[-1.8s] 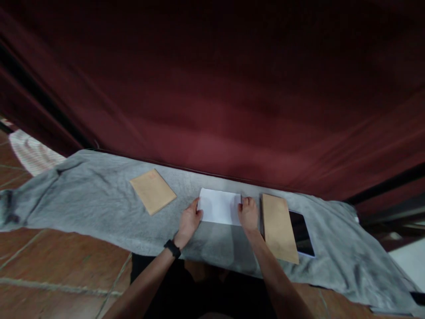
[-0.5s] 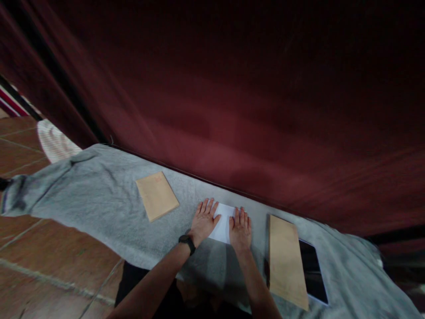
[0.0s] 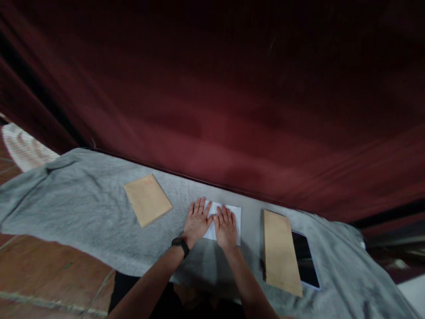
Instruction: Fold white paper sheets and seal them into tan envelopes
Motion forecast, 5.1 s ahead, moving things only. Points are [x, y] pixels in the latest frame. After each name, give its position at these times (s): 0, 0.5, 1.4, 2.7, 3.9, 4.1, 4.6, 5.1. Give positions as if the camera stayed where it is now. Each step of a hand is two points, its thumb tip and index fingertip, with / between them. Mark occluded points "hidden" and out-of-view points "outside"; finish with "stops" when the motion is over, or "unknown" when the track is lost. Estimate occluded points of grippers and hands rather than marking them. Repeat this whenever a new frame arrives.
folded white paper sheet: [222, 222] [222, 222] [222, 222] [215, 233] [214, 244] stops
left hand: [211, 216]/[210, 203] [214, 220]/[212, 207] [207, 231]/[201, 214] [203, 239]/[201, 233] [221, 224]/[220, 212] [211, 226]/[210, 212] [196, 275]/[203, 254] [192, 272]/[208, 259]
right hand: [216, 218]/[217, 208] [230, 221]/[236, 210] [224, 235]/[226, 221] [226, 229]/[226, 225] [215, 250]/[216, 234] [217, 262]/[217, 244] [216, 278]/[217, 253] [218, 281]/[217, 259]

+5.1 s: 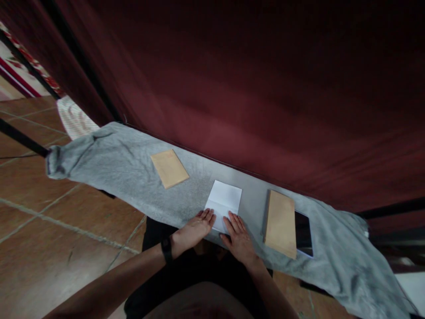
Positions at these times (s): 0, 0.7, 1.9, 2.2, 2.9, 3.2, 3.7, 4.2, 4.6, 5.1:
folded white paper sheet: [223, 206] [223, 205] [227, 197] stops
left hand: [204, 225]/[217, 219] [204, 224]/[213, 221] [212, 198]/[212, 200] [211, 196]/[210, 198] [210, 195]/[210, 193] [231, 201]/[229, 191] [221, 198]/[217, 187] [214, 200]/[215, 189] [217, 210]/[227, 207] [222, 204]/[225, 192]
right hand: [224, 235]/[225, 220] [227, 233]/[222, 224] [239, 205]/[243, 197] [239, 205]/[242, 198] [224, 204]/[226, 194] [226, 206]/[225, 194] [233, 206]/[238, 196] [240, 209]/[242, 198] [238, 209]/[238, 198] [235, 208]/[230, 200]

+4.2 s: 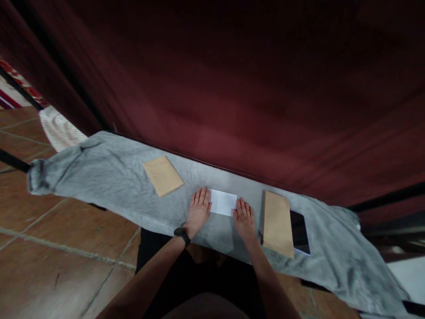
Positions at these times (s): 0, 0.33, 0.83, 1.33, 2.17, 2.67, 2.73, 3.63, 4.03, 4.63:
left hand: [211, 205]/[211, 194] [214, 215]/[224, 211] [218, 209]/[220, 196] [212, 206]/[207, 190] [221, 229]/[229, 218] [215, 225]/[216, 205] [213, 224]/[215, 205] [210, 215]/[213, 201] [206, 214]/[209, 198] [214, 211]/[217, 197]
right hand: [236, 212]/[238, 201] [234, 212]/[235, 201] [232, 211]/[227, 204] [227, 213]/[226, 207] [229, 224]/[231, 209] [228, 224]/[230, 206] [227, 224]/[230, 207] [233, 217]/[231, 222] [229, 224]/[218, 229] [224, 209]/[225, 198]

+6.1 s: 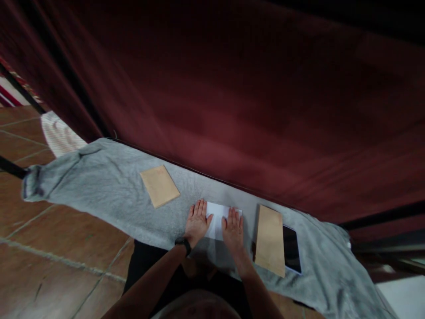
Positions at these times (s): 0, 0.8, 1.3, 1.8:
folded white paper sheet: [218, 221] [221, 220] [226, 208] [216, 221]
right hand: [225, 221]/[229, 211] [211, 235]/[216, 218] [238, 208]/[231, 201] unknown

